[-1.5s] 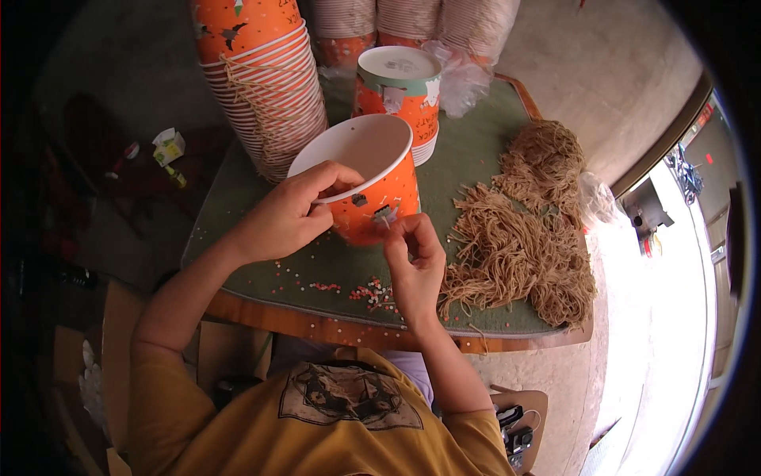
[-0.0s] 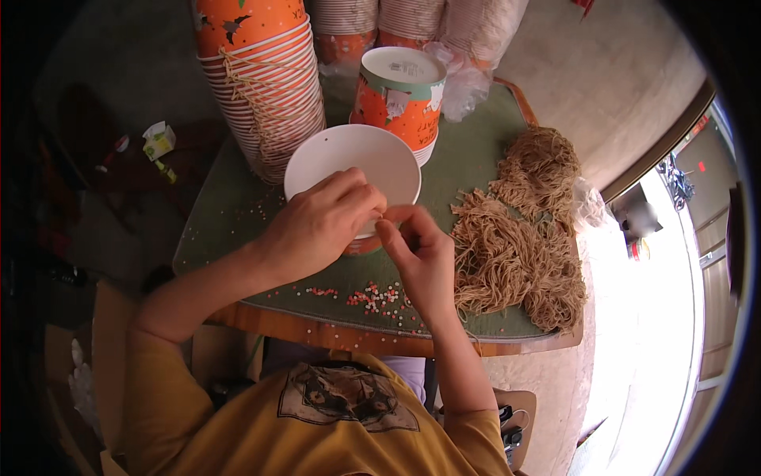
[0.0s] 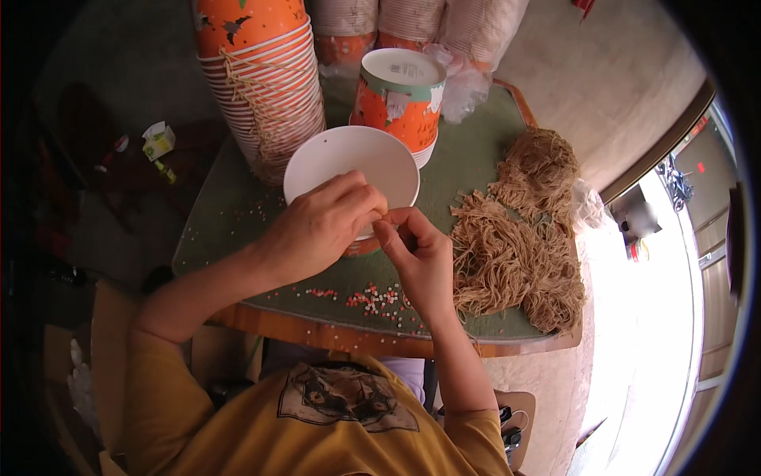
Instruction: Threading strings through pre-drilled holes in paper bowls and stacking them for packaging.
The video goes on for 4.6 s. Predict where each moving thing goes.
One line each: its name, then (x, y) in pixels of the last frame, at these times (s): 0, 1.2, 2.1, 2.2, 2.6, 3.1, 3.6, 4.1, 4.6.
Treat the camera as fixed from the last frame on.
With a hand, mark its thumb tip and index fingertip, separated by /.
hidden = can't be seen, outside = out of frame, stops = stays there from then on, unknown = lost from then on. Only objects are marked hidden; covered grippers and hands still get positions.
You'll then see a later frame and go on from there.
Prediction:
orange paper bowl with white inside: (352, 186) (301, 220) (311, 217) stops
piece of tan twine: (382, 219) (379, 218) (390, 234) (394, 234) (374, 234) (390, 228) (374, 236) (377, 235) (373, 241)
left hand: (368, 216)/(372, 203) (354, 221)/(358, 223) (379, 230)/(381, 237) (379, 230)/(380, 239) (380, 221)/(382, 229) (365, 225)/(372, 215) (368, 237)/(375, 225) (371, 239)/(369, 229) (365, 237)/(361, 230)
right hand: (382, 226)/(385, 228) (383, 225)/(380, 223) (401, 186)/(394, 184) (407, 186)/(399, 186) (373, 248)/(386, 243) (414, 224)/(409, 215) (377, 242)/(384, 238) (382, 246)/(388, 244) (373, 253)/(384, 245)

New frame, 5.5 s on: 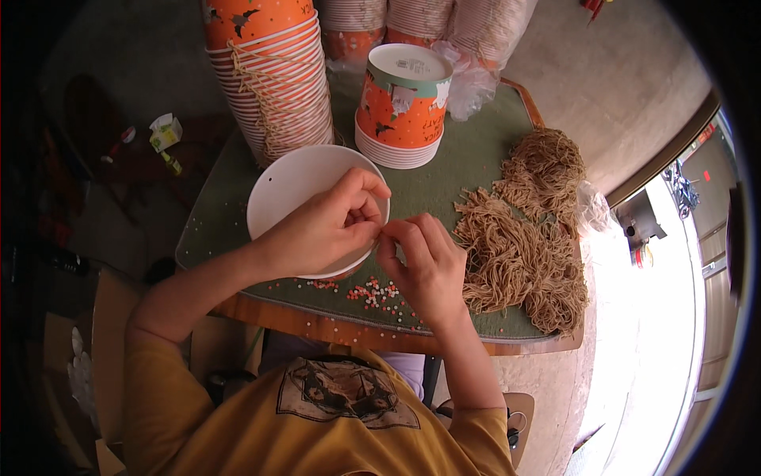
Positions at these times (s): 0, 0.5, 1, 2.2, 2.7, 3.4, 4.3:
orange paper bowl with white inside: (319, 213) (317, 213) (319, 213) (314, 213) (302, 209) (305, 198) (310, 174)
piece of tan twine: (380, 233) (381, 234) (384, 235) (371, 241) (359, 249) (323, 263) (298, 276)
left hand: (374, 233)/(384, 200) (373, 233)/(386, 204) (374, 233)/(385, 207) (353, 219)/(358, 217) (340, 219)/(347, 214) (317, 265)/(326, 270) (285, 209)/(300, 216)
right hand: (389, 235)/(393, 228) (392, 234)/(387, 240) (391, 236)/(387, 239) (383, 254)/(382, 256) (369, 263)/(363, 265) (316, 285)/(307, 296) (303, 298)/(305, 297)

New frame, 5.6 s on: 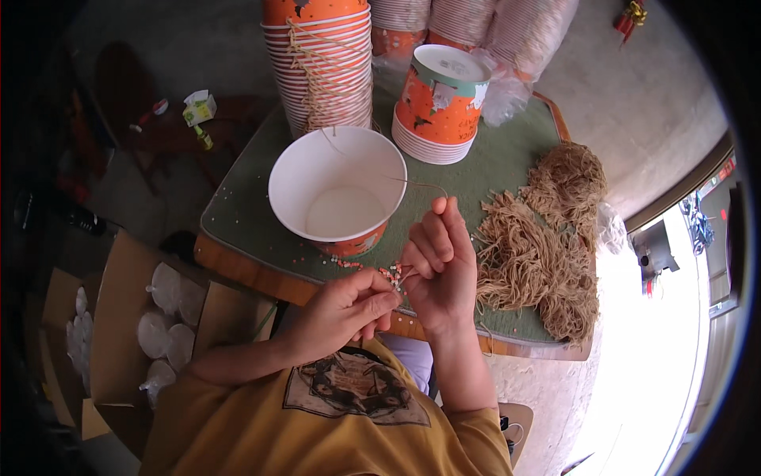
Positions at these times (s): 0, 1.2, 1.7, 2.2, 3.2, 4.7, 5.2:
piece of tan twine: (433, 186) (397, 171) (397, 168) (387, 173) (378, 191) (378, 207) (380, 209)
left hand: (395, 303)/(393, 304) (326, 247)/(329, 235) (337, 220)/(350, 209) (353, 217)/(358, 209) (377, 217)/(378, 229) (364, 229)/(382, 202) (358, 221)/(376, 208)
right hand: (456, 203)/(438, 204) (351, 258)/(359, 264) (354, 251)/(358, 254) (367, 230)/(373, 227) (394, 210)/(399, 199) (378, 230)/(389, 227) (370, 235)/(385, 230)

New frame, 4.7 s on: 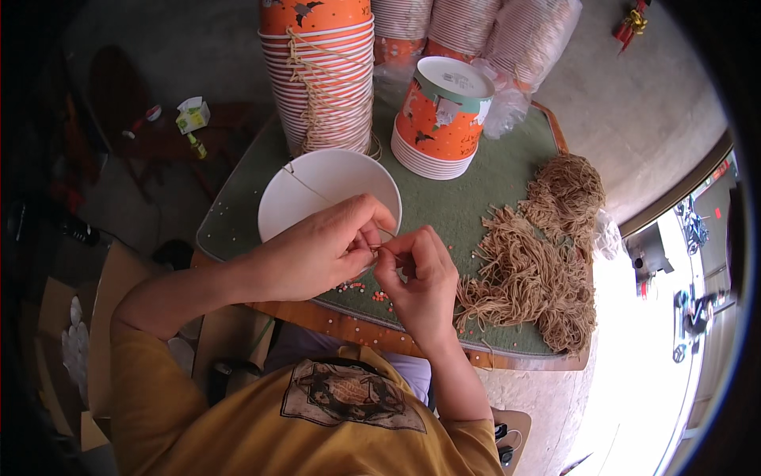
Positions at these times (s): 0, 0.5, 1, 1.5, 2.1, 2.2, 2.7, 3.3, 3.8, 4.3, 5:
orange paper bowl with white inside: (331, 213) (329, 212) (329, 213) (329, 214) (329, 214) (328, 213) (329, 215) (334, 199) (351, 189) (341, 192) (282, 14)
piece of tan twine: (383, 231) (385, 233) (382, 235) (382, 232) (382, 238) (382, 246) (380, 240) (361, 231) (373, 239) (355, 224) hidden
left hand: (369, 254)/(388, 227) (363, 246)/(381, 234) (366, 250)/(363, 241) (371, 249)/(368, 220) (365, 247)/(376, 221) (363, 244)/(372, 221) (339, 305)/(336, 291) (343, 259)/(350, 260) (335, 262)/(342, 261) (314, 236)/(319, 234) (204, 140)/outside
right hand: (382, 254)/(394, 251) (374, 258)/(389, 254) (375, 261)/(385, 257) (385, 257)/(391, 247) (387, 264)/(395, 255) (386, 267)/(392, 262) (369, 293)/(383, 278) (353, 293)/(361, 283) (347, 284)/(353, 272) (339, 295)/(337, 282) outside

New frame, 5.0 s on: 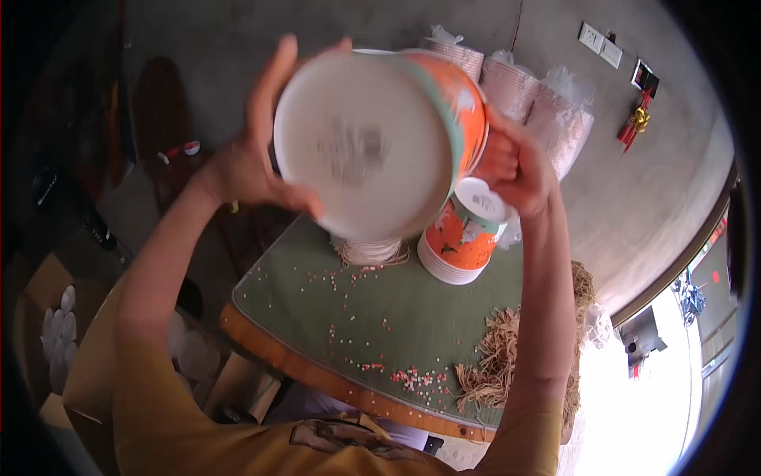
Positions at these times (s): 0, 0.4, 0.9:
orange paper bowl with white inside: (378, 143) (398, 38) (399, 77)
left hand: (314, 241)/(286, 53) (377, 26)/outside (405, 76)/(359, 8)
right hand: (493, 119)/(508, 143) (451, 60)/(465, 70) (458, 112)/(465, 118)

